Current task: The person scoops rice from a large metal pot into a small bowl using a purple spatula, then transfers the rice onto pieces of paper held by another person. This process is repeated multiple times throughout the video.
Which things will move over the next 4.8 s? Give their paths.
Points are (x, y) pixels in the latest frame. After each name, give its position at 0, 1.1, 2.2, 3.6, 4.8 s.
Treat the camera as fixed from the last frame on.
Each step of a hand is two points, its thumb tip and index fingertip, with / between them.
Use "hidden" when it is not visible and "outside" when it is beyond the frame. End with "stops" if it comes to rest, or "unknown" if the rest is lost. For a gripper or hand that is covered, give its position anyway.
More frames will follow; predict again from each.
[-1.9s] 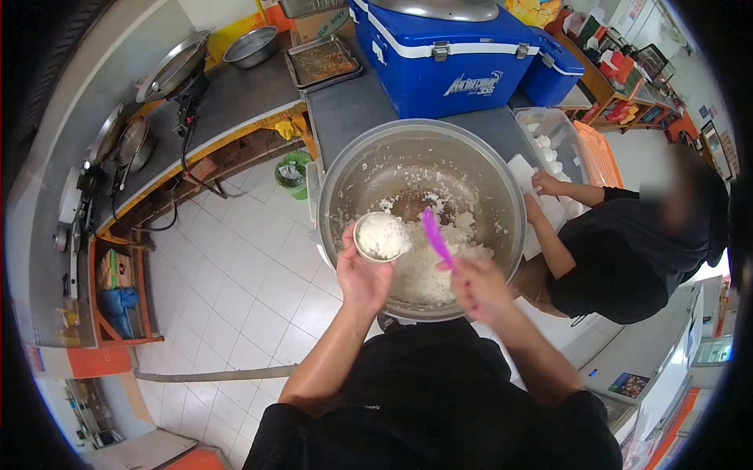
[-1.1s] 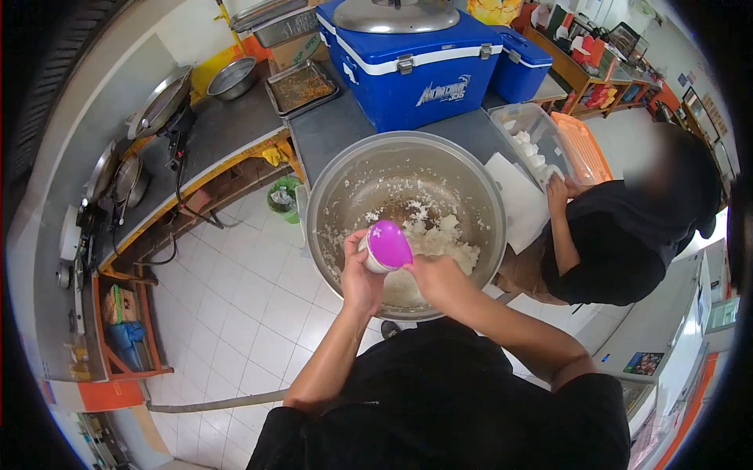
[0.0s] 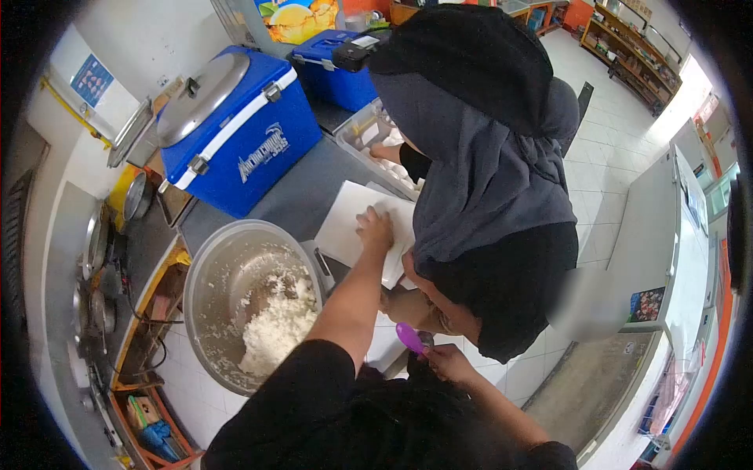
purple plastic rice spatula: (413, 342) (255, 307) (255, 365) (203, 333) (234, 345)
small white bowl: (376, 214) (148, 319) (205, 378) (210, 353) (184, 398)
left hand: (383, 227)/(380, 214) (133, 310)/(147, 304) (203, 380)/(200, 370) (196, 351)/(201, 335) (167, 401)/(178, 384)
right hand: (424, 351)/(421, 363) (267, 305)/(270, 302) (262, 365)/(267, 363) (217, 347)/(220, 342) (242, 339)/(246, 337)

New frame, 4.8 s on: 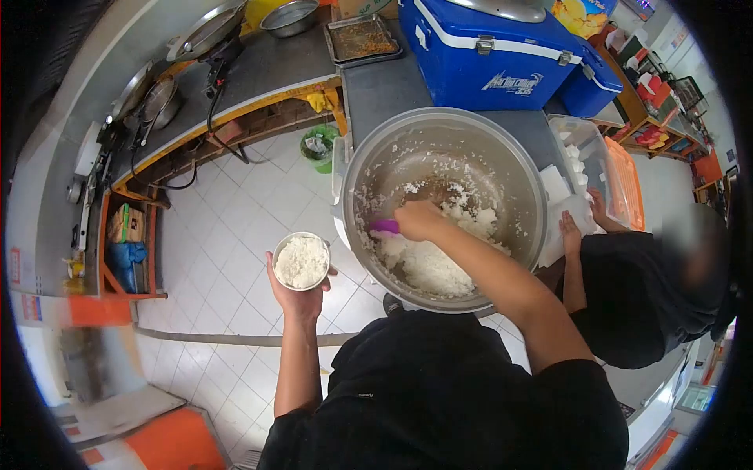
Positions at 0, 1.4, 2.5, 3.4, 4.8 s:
purple plastic rice spatula: (387, 227) (445, 249) (610, 254) (610, 279) (478, 249)
small white bowl: (301, 262) (431, 241) (574, 260) (563, 199) (322, 245)
left hand: (264, 253)/(306, 237) (428, 247)/(422, 217) (564, 250)/(574, 236) (561, 211)/(565, 206) (302, 227)/(314, 213)
right hand: (410, 227)/(411, 227) (452, 286)/(456, 258) (594, 282)/(625, 252) (598, 305)/(609, 283) (521, 422)/(464, 271)

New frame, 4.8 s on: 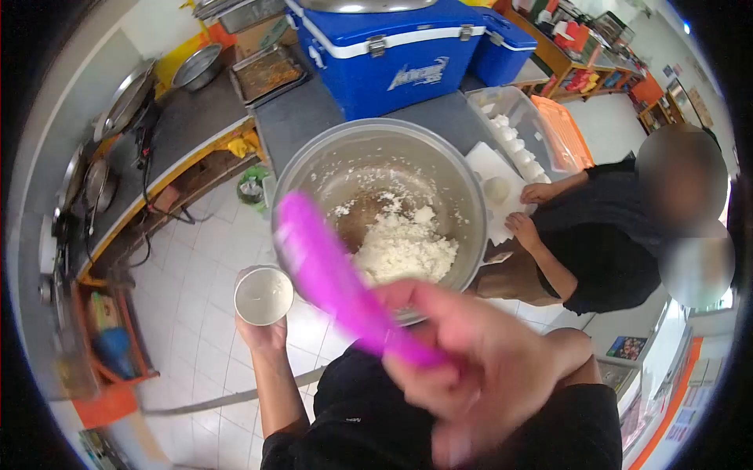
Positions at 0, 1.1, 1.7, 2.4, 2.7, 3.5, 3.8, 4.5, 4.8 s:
purple plastic rice spatula: (347, 294) (357, 265) (345, 256) (433, 219) (338, 261) (349, 227) (354, 211) (327, 189) (327, 261)
small white bowl: (264, 296) (304, 311) (308, 314) (306, 310) (306, 309) (300, 304) (303, 305) (280, 276) (281, 278)
left hand: (239, 285)/(247, 267) (287, 300)/(288, 299) (295, 305)/(289, 300) (295, 301)/(289, 295) (294, 301)/(289, 294) (286, 292)/(287, 285) (289, 294)/(285, 287) (274, 266)/(270, 259) (275, 269)/(272, 262)
right hand: (437, 459)/(351, 313) (382, 263)/(374, 260) (364, 255)/(363, 254) (437, 223)/(442, 218) (360, 267)/(363, 267) (348, 218)/(353, 218) (356, 223)/(357, 219) (337, 197)/(341, 197) (343, 250)/(342, 249)

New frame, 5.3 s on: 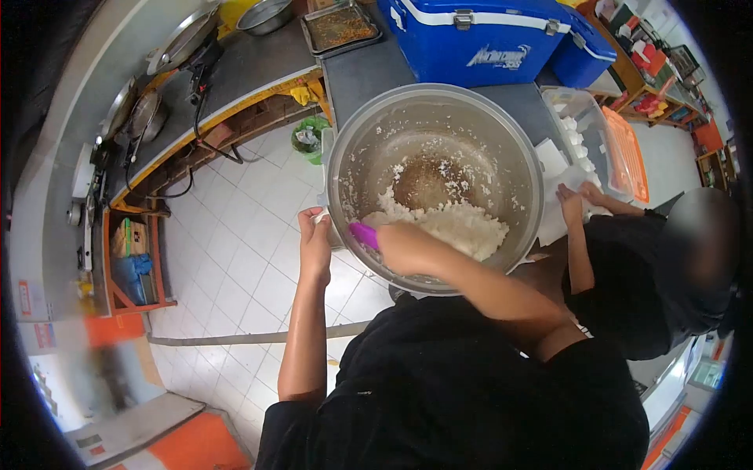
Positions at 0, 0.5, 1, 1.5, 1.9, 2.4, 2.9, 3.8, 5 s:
purple plastic rice spatula: (367, 236) (367, 192) (418, 150) (426, 190) (433, 234) (463, 155) (436, 193) (564, 222) (471, 192)
small white bowl: (329, 230) (330, 233) (331, 235) (329, 227) (321, 220) (401, 197) (399, 208) (527, 234) (324, 237)
left hand: (325, 218)/(322, 212) (326, 222)/(324, 216) (327, 223)/(325, 216) (324, 216)/(324, 209) (319, 212)/(315, 198) (378, 189)/(407, 176) (383, 196)/(389, 185) (506, 212)/(534, 211) (307, 224)/(311, 219)
right hand: (384, 246)/(386, 245) (378, 209)/(379, 208) (426, 161)/(427, 165) (405, 235)/(392, 228) (437, 232)/(450, 231) (485, 182)/(486, 175) (455, 217)/(452, 223) (568, 244)/(555, 254) (491, 203)/(489, 202)

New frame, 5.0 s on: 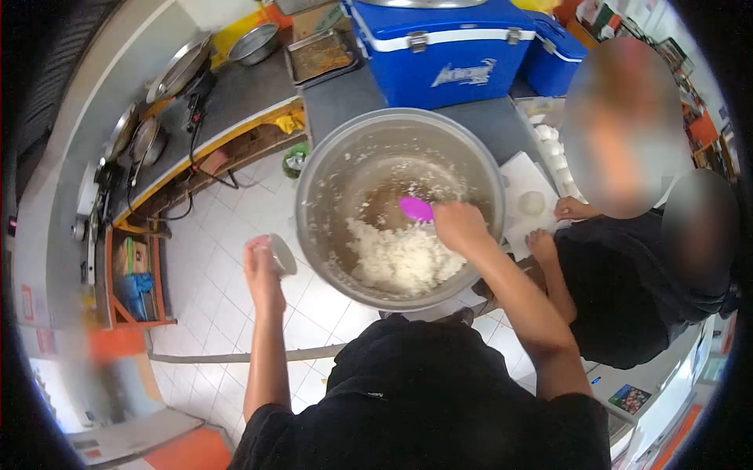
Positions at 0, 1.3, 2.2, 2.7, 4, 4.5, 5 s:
purple plastic rice spatula: (420, 210) (373, 204) (353, 225) (356, 247) (366, 227) (370, 224) (515, 254)
small white bowl: (279, 255) (368, 224) (338, 232) (269, 248) (340, 226) (355, 228) (389, 239)
left hand: (264, 244)/(269, 239) (341, 209)/(369, 199) (322, 214)/(332, 208) (238, 238)/(276, 226) (324, 226)/(330, 205) (340, 218)/(349, 202) (356, 232)/(380, 208)
right hand: (441, 220)/(441, 218) (402, 223)/(403, 215) (371, 240)/(374, 242) (375, 238)/(379, 237) (380, 253)/(376, 235) (391, 238)/(387, 234) (496, 267)/(500, 260)

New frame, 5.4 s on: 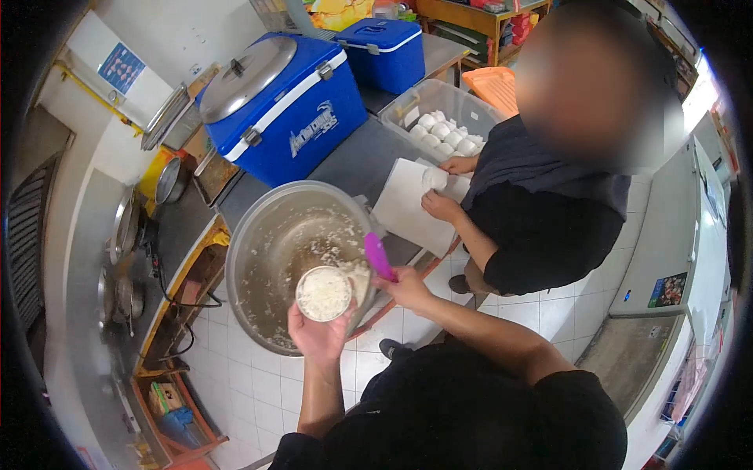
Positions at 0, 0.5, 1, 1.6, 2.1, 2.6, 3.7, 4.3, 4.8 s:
purple plastic rice spatula: (380, 260) (465, 289) (433, 281) (305, 265) (326, 297) (299, 315) (301, 317) (247, 304) (271, 299)
small white bowl: (324, 294) (423, 191) (298, 272) (264, 314) (253, 328) (229, 321) (238, 350) (249, 311) (240, 312)
left hand: (296, 299)/(315, 271) (434, 191)/(425, 181) (309, 297)/(312, 251) (218, 401)/(205, 377) (266, 334)/(254, 322) (228, 319)/(225, 310) (219, 348)/(228, 340) (232, 307)/(241, 297) (222, 317)/(232, 301)
right hand: (376, 281)/(377, 283) (465, 308)/(466, 307) (432, 296)/(431, 290) (328, 273)/(327, 266) (333, 290)/(340, 287) (302, 319)/(307, 316) (313, 312)/(318, 309) (274, 319)/(259, 298) (284, 312)/(276, 299)

